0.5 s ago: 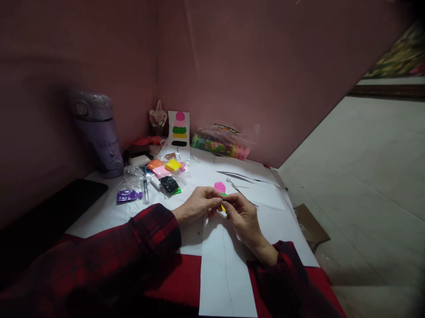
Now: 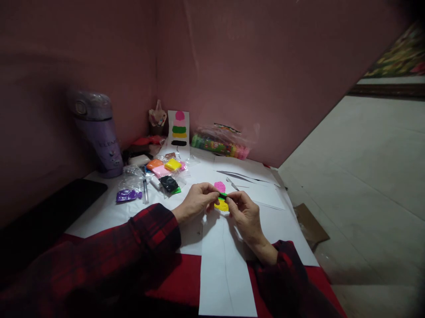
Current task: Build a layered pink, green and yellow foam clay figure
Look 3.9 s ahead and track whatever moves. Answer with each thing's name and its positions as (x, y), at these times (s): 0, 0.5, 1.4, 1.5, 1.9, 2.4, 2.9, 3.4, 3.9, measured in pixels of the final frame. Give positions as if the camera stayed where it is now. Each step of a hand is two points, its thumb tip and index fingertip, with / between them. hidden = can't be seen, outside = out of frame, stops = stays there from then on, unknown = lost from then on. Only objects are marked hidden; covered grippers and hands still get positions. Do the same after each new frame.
left hand: (224, 194)/(220, 194) (226, 196)/(223, 196) (228, 200)/(222, 202) (228, 201)/(221, 202) (228, 201)/(221, 203) (229, 202)/(221, 203) (229, 201)/(221, 202) (228, 201)/(225, 200) (228, 200)/(226, 202)
right hand: (227, 199)/(227, 198) (226, 200)/(223, 200) (224, 202)/(220, 203) (224, 202)/(220, 203) (224, 203)/(219, 205) (223, 203)/(218, 205) (224, 203)/(222, 203) (223, 202)/(222, 200) (226, 202)/(224, 199)

